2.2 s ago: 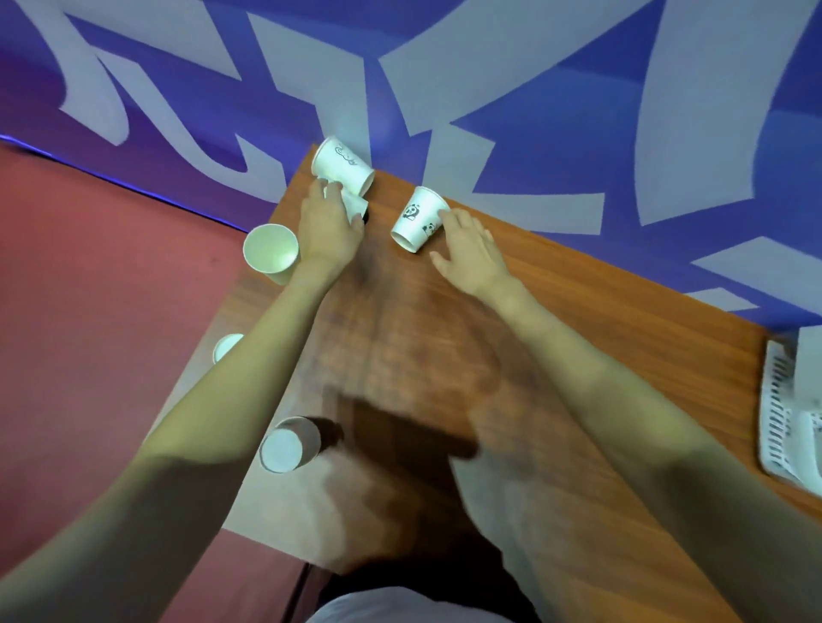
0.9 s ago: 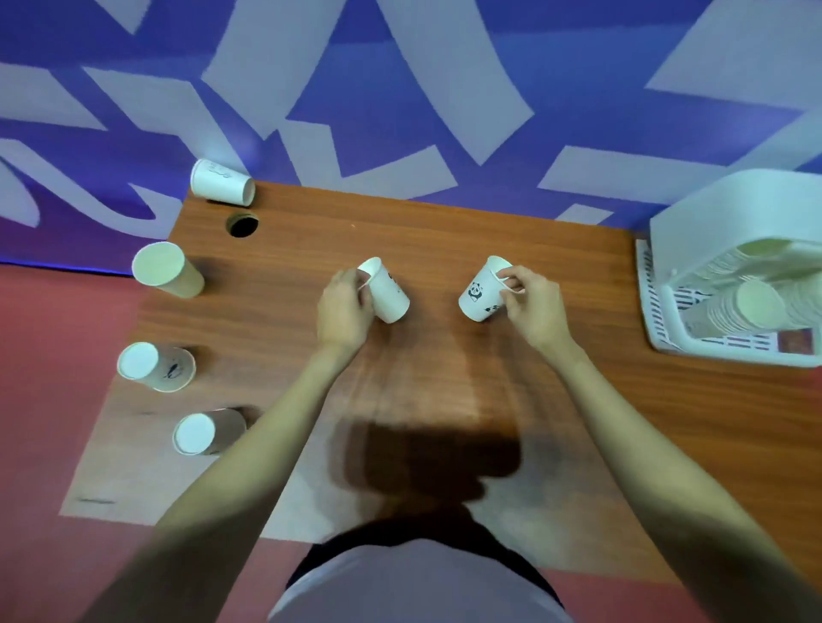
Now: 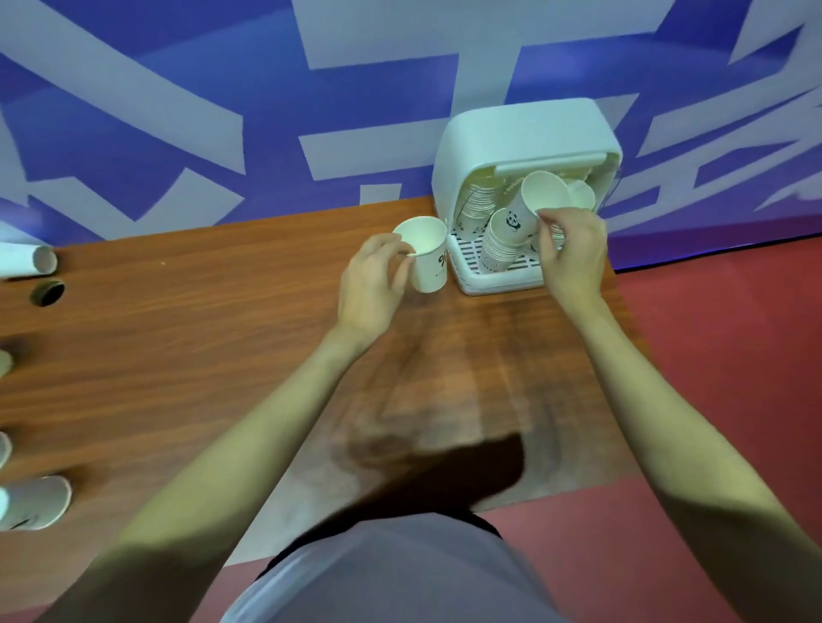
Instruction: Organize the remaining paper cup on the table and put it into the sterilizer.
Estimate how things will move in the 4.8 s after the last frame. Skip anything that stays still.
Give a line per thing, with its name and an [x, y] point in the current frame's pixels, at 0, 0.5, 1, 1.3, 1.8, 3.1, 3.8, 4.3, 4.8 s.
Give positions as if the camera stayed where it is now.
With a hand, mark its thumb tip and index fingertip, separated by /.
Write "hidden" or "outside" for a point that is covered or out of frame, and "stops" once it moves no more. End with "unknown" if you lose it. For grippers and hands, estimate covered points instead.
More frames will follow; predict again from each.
white paper cup with small print: [425, 253] [473, 186] [532, 194] [517, 220] hidden hidden hidden hidden hidden
white paper cup with panda print: [530, 207] [513, 226] hidden hidden hidden hidden hidden hidden hidden
pale yellowish paper cup: [4, 362] [4, 362] [4, 362] [4, 362] [4, 362] outside [32, 353] [121, 344] [256, 336]
white paper cup with line drawing: [24, 261] [24, 261] [24, 261] [24, 261] [24, 261] [24, 261] [34, 273] [152, 286] [327, 310]
left hand: [406, 257]/[407, 251] [455, 194]/[454, 189] [520, 210]/[515, 210] [499, 234]/[502, 225] [334, 316]/[321, 297] outside outside [70, 347]/[35, 321] [231, 352]/[208, 313]
right hand: [545, 222]/[541, 217] [523, 251]/[516, 254] [538, 257]/[541, 238] [528, 273]/[537, 256] [419, 335]/[421, 304] [40, 299]/outside [34, 267]/[11, 261] [147, 285]/[149, 281] [332, 324]/[330, 316]

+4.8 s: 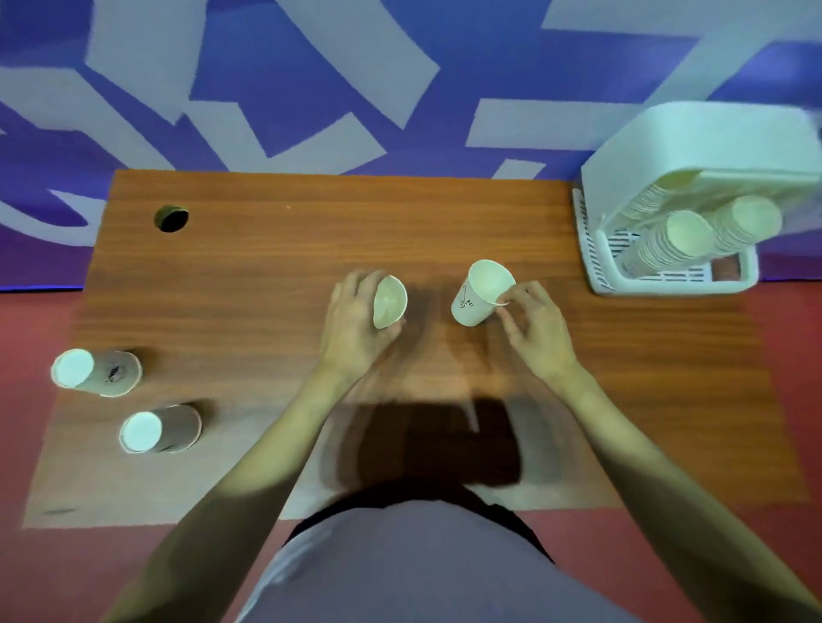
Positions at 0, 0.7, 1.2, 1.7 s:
pale yellowish paper cup: [387, 302] [648, 289] [749, 211] [816, 225]
white paper cup with line drawing: [482, 293] [752, 230] [696, 239] hidden
left hand: [402, 322]/[384, 278] [585, 304]/[581, 253] [699, 233]/[682, 180] [746, 254]/[771, 199]
right hand: [501, 312]/[499, 303] [760, 262]/[752, 255] [710, 265]/[696, 261] [713, 297]/[725, 273]

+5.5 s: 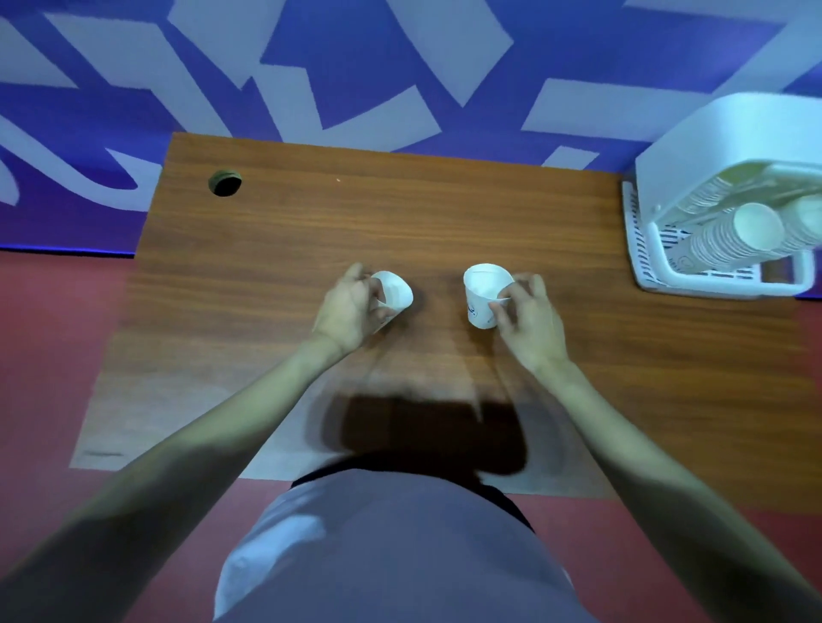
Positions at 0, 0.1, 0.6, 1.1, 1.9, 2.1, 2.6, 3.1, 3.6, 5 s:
white paper cup with dark emblem: [389, 298] [425, 292] [609, 242] [727, 195] outside [816, 215] [749, 224] hidden hidden hidden
white paper cup with dark markings: [485, 295] [526, 293] [773, 245] [799, 217] hidden hidden hidden hidden hidden hidden
stack of paper cups: [726, 239] [726, 239] [726, 239] [726, 239] [726, 239] [726, 239] [737, 235] [750, 222] [780, 217] [789, 223]
clear sterilizer lid with white handle: [792, 175] [792, 175] [792, 175] [792, 175] [792, 175] [792, 175] [792, 175] [792, 175] [792, 175] [731, 266]
left hand: [386, 308]/[374, 300] [425, 307]/[410, 298] [606, 265]/[591, 256] [726, 220]/[705, 210] [819, 222]/[797, 215] [808, 237]/[783, 231] [729, 268]/[737, 237] [728, 251]/[739, 227] [762, 233]/[762, 202] [691, 243]/[695, 229]
right hand: [497, 303]/[504, 300] [536, 305]/[544, 302] [778, 278]/[774, 277] [799, 242]/[792, 244] [775, 272]/[793, 250] [780, 281]/[803, 257] [791, 267]/[821, 232] [792, 267]/[815, 228] [817, 259]/outside [783, 295]/[793, 282]

